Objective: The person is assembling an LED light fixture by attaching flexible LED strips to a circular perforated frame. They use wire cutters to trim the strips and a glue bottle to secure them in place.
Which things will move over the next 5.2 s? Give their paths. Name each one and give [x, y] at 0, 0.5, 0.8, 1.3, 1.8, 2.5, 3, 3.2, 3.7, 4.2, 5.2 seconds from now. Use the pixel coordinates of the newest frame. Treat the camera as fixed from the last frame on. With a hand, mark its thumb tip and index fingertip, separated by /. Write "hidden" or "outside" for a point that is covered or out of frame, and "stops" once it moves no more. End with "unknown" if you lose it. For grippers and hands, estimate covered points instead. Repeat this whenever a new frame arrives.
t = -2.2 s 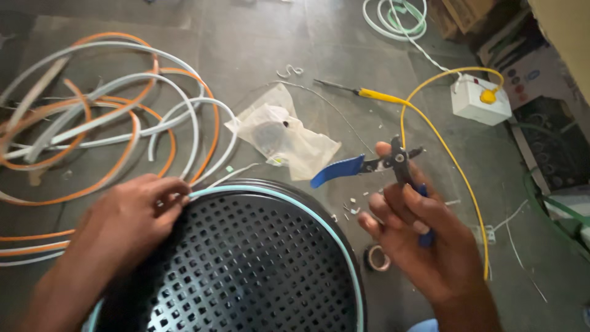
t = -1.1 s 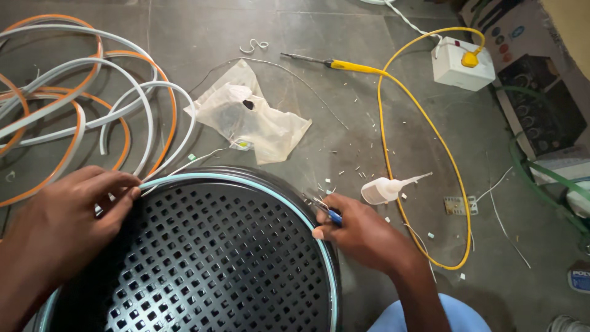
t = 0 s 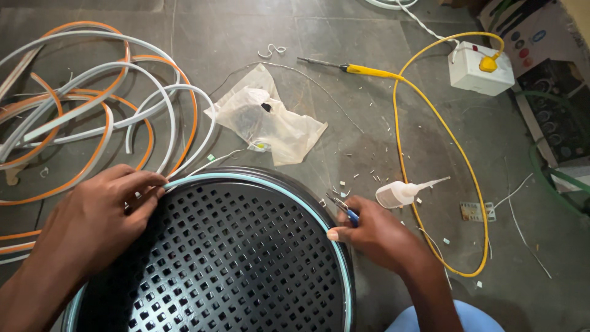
blue-handled wire cutters: [346, 209] [348, 211] [355, 208] [314, 199] [250, 178] [258, 177] [296, 161] [287, 173] [290, 184] [298, 177] [198, 216]
light blue LED strip: [263, 183] [262, 180] [262, 182] [245, 178] [223, 177] [229, 178] [251, 178] [252, 176] [254, 185] [237, 176] [221, 175]
left hand: [159, 196]/[160, 186] [157, 196]/[159, 187] [160, 197]/[160, 189] [154, 194]/[159, 180] [148, 195]/[159, 181] [152, 193]/[158, 181] [187, 187]/[196, 166] [206, 187]/[216, 167] [191, 196]/[204, 178] [142, 191]/[152, 183] [137, 190]/[148, 188]
right hand: [328, 237]/[348, 228] [332, 232]/[342, 227] [337, 220]/[345, 218] [295, 194]/[297, 182] [245, 182]/[241, 167] [252, 181]/[251, 165] [279, 172]/[280, 165] [275, 185]/[275, 168] [279, 198]/[282, 176] [280, 191]/[288, 172] [180, 214]/[198, 238]

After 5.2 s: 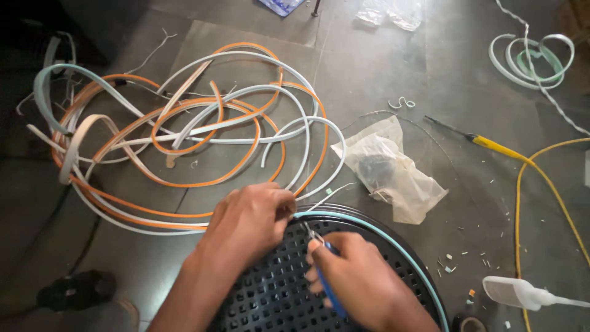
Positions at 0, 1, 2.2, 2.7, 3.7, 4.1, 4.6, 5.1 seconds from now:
blue-handled wire cutters: [323, 251] [318, 245] [321, 277] [326, 283] [328, 279] [298, 311] [295, 303] [296, 297]
light blue LED strip: [360, 221] [361, 218] [372, 229] [371, 230] [365, 225] [360, 217] stops
small LED strip offcut: hidden hidden hidden hidden [306, 273] [282, 296] hidden hidden
left hand: [283, 212]/[290, 213] [287, 207]/[287, 207] [303, 243]/[293, 254] [297, 255]/[290, 261] [307, 261]/[298, 278] [210, 189]/[200, 190] [251, 190]/[242, 188] [271, 183]/[259, 183]
right hand: [311, 244]/[316, 270] [301, 229]/[308, 255] [311, 272]/[313, 271] [312, 277]/[306, 280] [309, 279]/[303, 280] [294, 314]/[303, 287] [277, 323]/[276, 311] [275, 321]/[274, 312]

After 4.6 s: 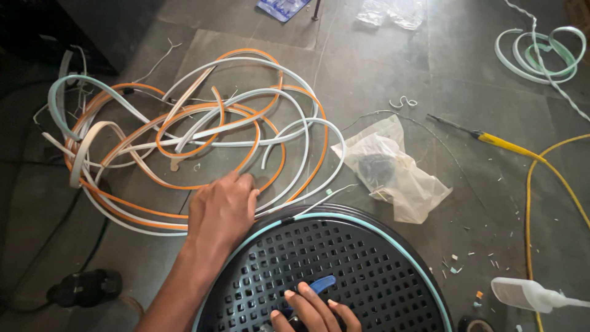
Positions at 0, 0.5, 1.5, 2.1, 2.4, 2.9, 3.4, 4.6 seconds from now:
blue-handled wire cutters: [300, 306] [303, 301] [298, 319] stops
light blue LED strip: [361, 221] [361, 221] [324, 217] [315, 217] [317, 215] [339, 219] [332, 215] [366, 227]
left hand: [256, 194]/[247, 193] [275, 188]/[263, 187] [311, 206]/[302, 204] [295, 192]/[284, 201] [293, 193]/[287, 196] [278, 217]/[277, 211] [273, 222]/[277, 216] [304, 219]/[302, 211]
right hand: [281, 324]/[280, 313] [279, 323]/[278, 313] [340, 237]/[333, 215] [348, 227]/[332, 211] [348, 226]/[332, 210] [360, 220]/[346, 202] [354, 221]/[343, 212] [427, 228]/[415, 212]

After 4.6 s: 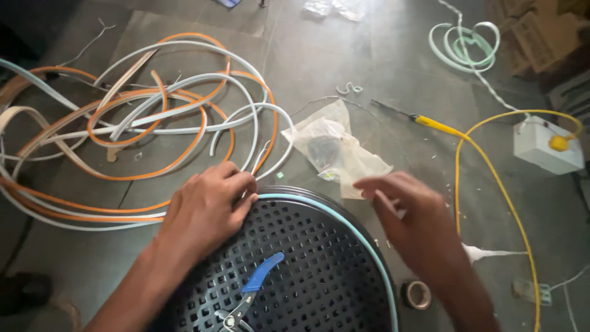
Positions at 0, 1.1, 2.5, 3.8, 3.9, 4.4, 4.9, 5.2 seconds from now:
white glue bottle: [473, 253] [473, 253] [460, 240] [442, 248] [443, 250] [443, 274] [436, 275] [435, 275]
light blue LED strip: [318, 205] [335, 209] [323, 195] [343, 210] stops
left hand: [254, 200]/[253, 193] [269, 210]/[295, 195] [360, 248]/[380, 244] [333, 203]/[342, 198] stops
right hand: [371, 199]/[360, 185] [451, 276]/[492, 269] [450, 247]/[455, 233] [441, 256]/[443, 232] [438, 261]/[440, 232] [429, 282]/[434, 249] [424, 285]/[426, 254] [424, 286]/[426, 252]

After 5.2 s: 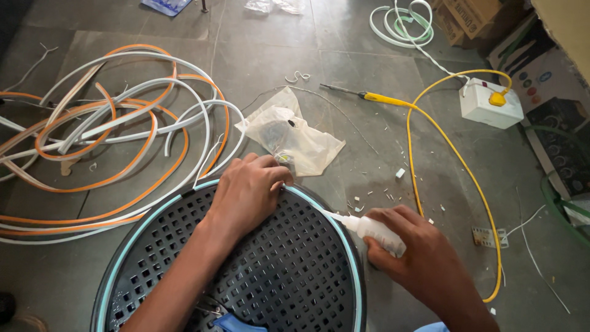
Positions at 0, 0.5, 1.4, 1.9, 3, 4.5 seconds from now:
white glue bottle: [379, 234] [386, 233] [354, 196] [354, 207] [360, 196] [310, 154]
light blue LED strip: [295, 191] [296, 193] [282, 185] [281, 185] [284, 187] [266, 184]
left hand: [279, 185]/[288, 181] [279, 186]/[289, 183] [253, 192]/[271, 181] [252, 194]/[272, 182] [252, 193]/[272, 181] [198, 192]/[196, 186]
right hand: [371, 246]/[370, 216] [376, 242]/[379, 217] [344, 204]/[348, 182] [340, 217]/[344, 188] [356, 206]/[355, 185] [312, 170]/[312, 147]

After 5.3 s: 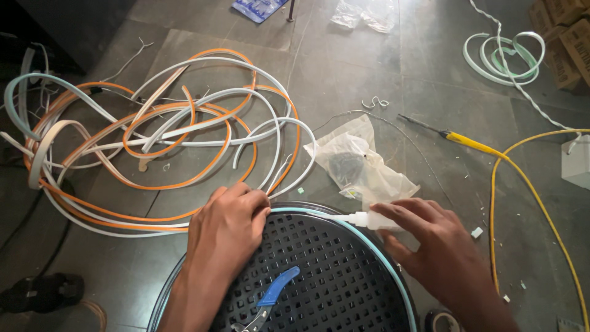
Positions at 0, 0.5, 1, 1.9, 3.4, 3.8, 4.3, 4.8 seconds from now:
white glue bottle: [385, 221] [384, 223] [391, 220] [349, 216] [431, 192] [457, 195] [452, 198] [452, 200]
light blue LED strip: [327, 216] [326, 216] [328, 216] [305, 207] [330, 216] stops
right hand: [380, 238]/[376, 208] [376, 238]/[374, 208] [386, 237]/[382, 207] [346, 231]/[339, 200] [437, 205]/[446, 179] [452, 198]/[467, 187] [445, 204]/[464, 198] [441, 237]/[451, 253]

